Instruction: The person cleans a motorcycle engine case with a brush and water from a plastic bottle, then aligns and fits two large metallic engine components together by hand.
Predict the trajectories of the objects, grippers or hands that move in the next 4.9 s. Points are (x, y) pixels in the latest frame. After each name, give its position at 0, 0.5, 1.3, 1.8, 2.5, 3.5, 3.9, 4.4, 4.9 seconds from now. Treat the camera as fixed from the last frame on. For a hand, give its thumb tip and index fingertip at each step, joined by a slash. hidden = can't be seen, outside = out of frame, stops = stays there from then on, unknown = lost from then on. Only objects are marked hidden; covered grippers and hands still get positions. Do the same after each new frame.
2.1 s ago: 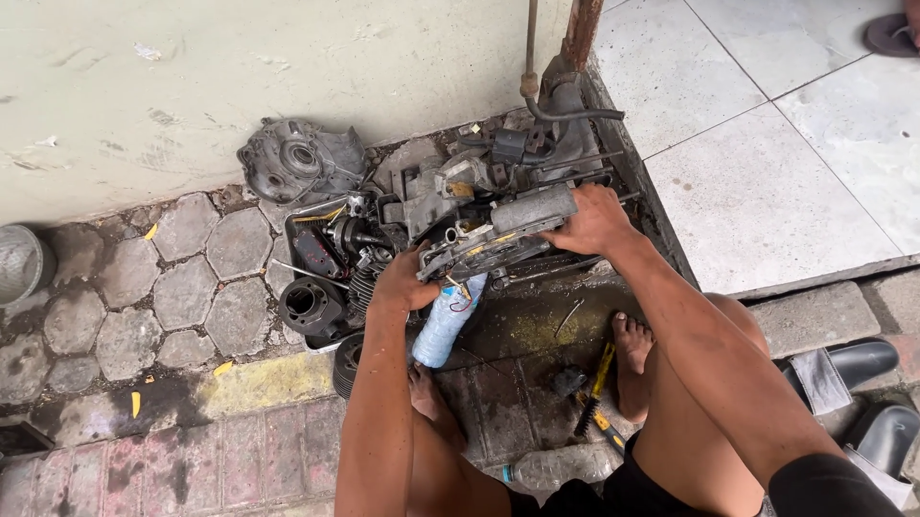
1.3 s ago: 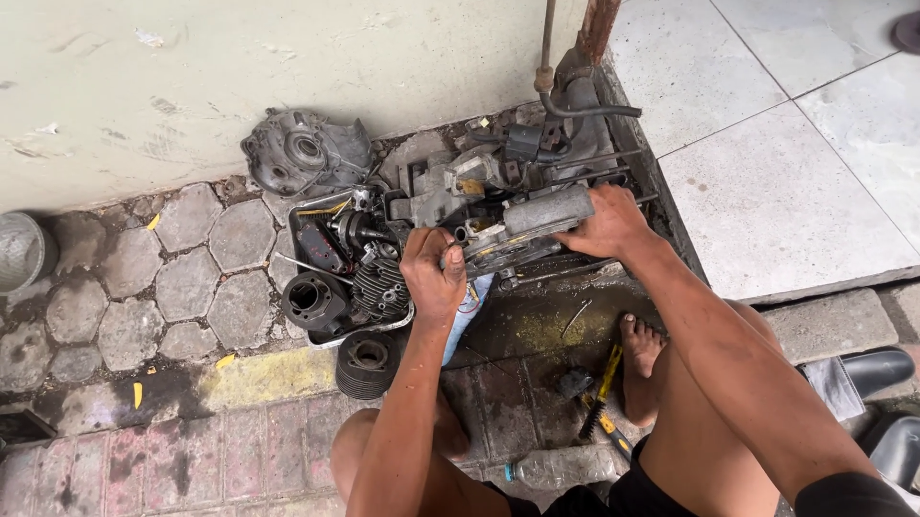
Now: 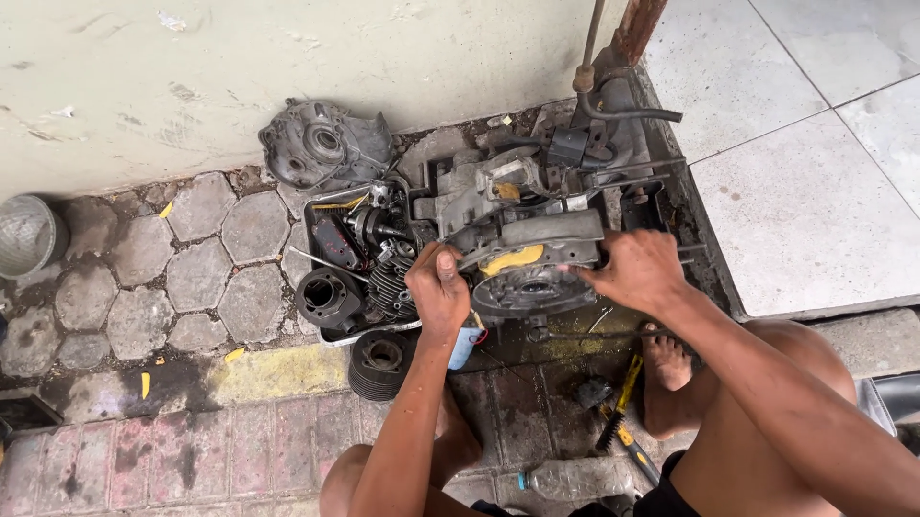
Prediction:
grey metal engine crankcase with yellow patch: (529, 251) (548, 230) (539, 246) (536, 237) (547, 234) (533, 239) (540, 237) (546, 236) (552, 236)
left hand: (437, 250)/(464, 260) (460, 225)/(473, 247) (435, 230)/(462, 247) (428, 227)/(458, 247) (455, 223)/(468, 255) (429, 224)/(452, 254) (439, 224)/(460, 253) (443, 234)/(463, 258) (455, 229)/(471, 257)
right hand: (583, 269)/(615, 269) (583, 253)/(620, 252) (581, 268)/(613, 242) (577, 266)/(608, 245) (572, 248)/(605, 224) (569, 254)/(604, 249) (572, 245)/(614, 246) (587, 252)/(624, 256) (596, 254)/(631, 258)

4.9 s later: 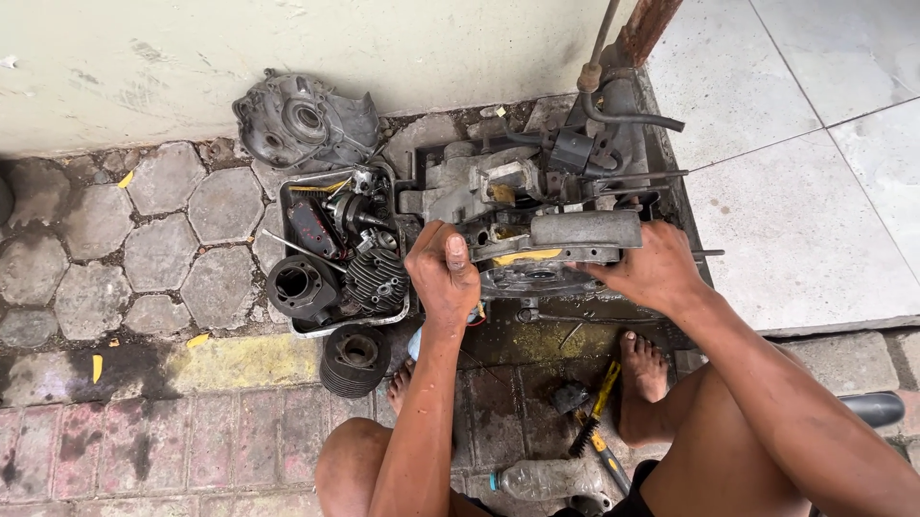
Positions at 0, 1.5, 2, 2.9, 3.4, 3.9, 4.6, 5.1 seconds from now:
grey metal engine crankcase with yellow patch: (549, 247) (542, 257) (553, 247) (548, 238) (538, 248) (533, 243) (528, 239) (522, 234)
left hand: (447, 234)/(461, 264) (446, 246)/(453, 270) (445, 228)/(454, 260) (454, 224)/(455, 252) (445, 233)/(452, 250) (441, 237)/(451, 247) (430, 228)/(439, 236) (420, 217)/(436, 235)
right hand: (592, 267)/(629, 274) (585, 285)/(602, 265) (589, 283)/(608, 264) (574, 250)/(599, 242) (581, 269)/(603, 245) (575, 262)/(597, 239) (563, 261)/(602, 233) (565, 257)/(599, 217)

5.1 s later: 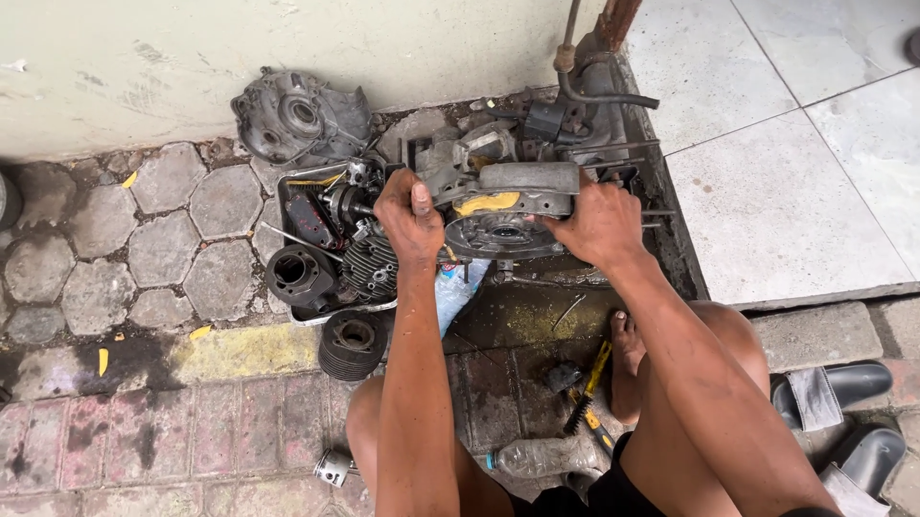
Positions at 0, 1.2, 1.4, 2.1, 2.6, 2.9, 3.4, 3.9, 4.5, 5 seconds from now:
grey metal engine crankcase with yellow patch: (503, 200) (508, 219) (514, 222) (515, 218) (522, 217) (518, 225) (533, 218) (523, 224) (527, 256) (538, 243)
left hand: (404, 181)/(421, 202) (408, 195)/(420, 213) (416, 199)/(426, 219) (418, 202)/(432, 220) (441, 203)/(435, 221) (439, 219)/(436, 225) (468, 205)/(444, 218) (448, 216)/(440, 222) (455, 244)/(447, 249) (459, 203)/(460, 240)
right hand: (546, 222)/(576, 184) (555, 241)/(582, 229) (560, 249)/(589, 241) (566, 242)/(589, 231) (570, 242)/(591, 237) (569, 240)/(595, 240) (552, 243)/(578, 237) (558, 243)/(570, 222) (584, 263)/(586, 232) (595, 253)/(597, 234)

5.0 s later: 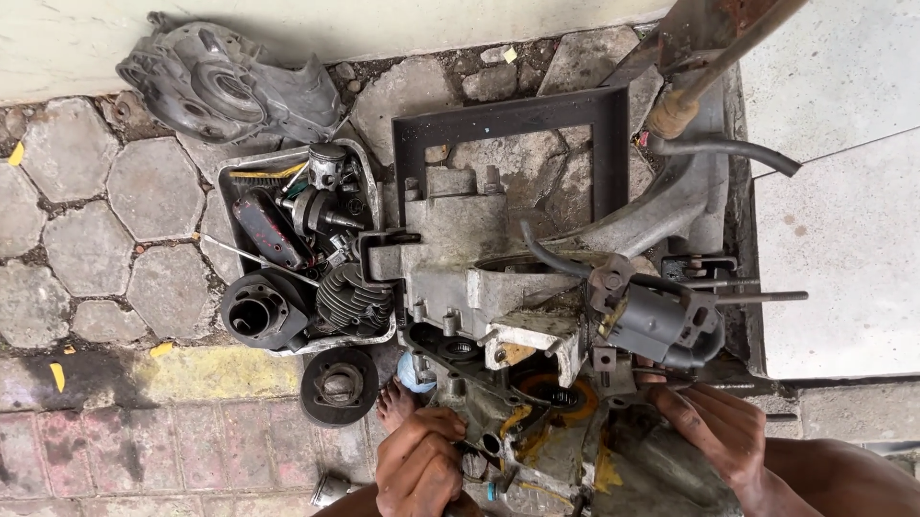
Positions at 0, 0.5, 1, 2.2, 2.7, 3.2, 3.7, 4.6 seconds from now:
grey metal engine crankcase with yellow patch: (582, 452) (560, 448) (556, 447) (577, 448) (577, 438) (566, 431) (558, 437) (557, 389)
left hand: (471, 481)/(468, 469) (444, 436)/(453, 456) (445, 446)/(448, 463) (486, 498)/(463, 471) (455, 418)/(452, 441) (476, 496)/(453, 434) outside/(424, 459) (518, 473)/(469, 414)
right hand: (650, 403)/(660, 391) (645, 486)/(643, 393) (657, 514)/(644, 390) (651, 379)/(652, 363) (667, 374)/(664, 367) (634, 378)/(661, 333) (632, 435)/(675, 350) (629, 366)/(668, 290)

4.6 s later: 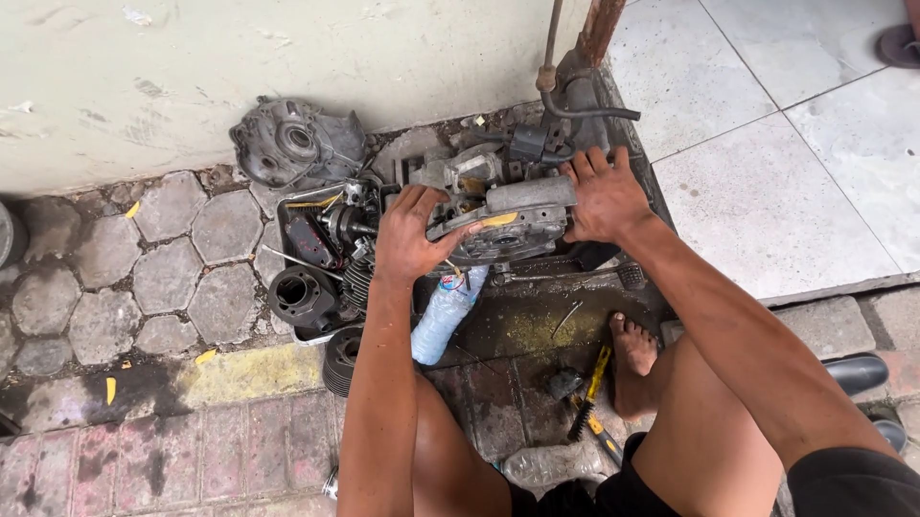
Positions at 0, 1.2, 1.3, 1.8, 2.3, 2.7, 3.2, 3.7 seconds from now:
left hand: (479, 220)/(450, 196) (484, 231)/(445, 214) (483, 230)/(445, 213) (486, 230)/(442, 216) (476, 228)/(438, 216) (453, 246)/(434, 214) (433, 235)/(439, 195) (427, 222)/(446, 190)
right hand: (566, 233)/(573, 165) (561, 243)/(571, 166) (564, 242)/(573, 165) (560, 239)/(572, 165) (563, 238)/(576, 168) (560, 235)/(577, 172) (567, 232)/(594, 176) (557, 232)/(594, 172)

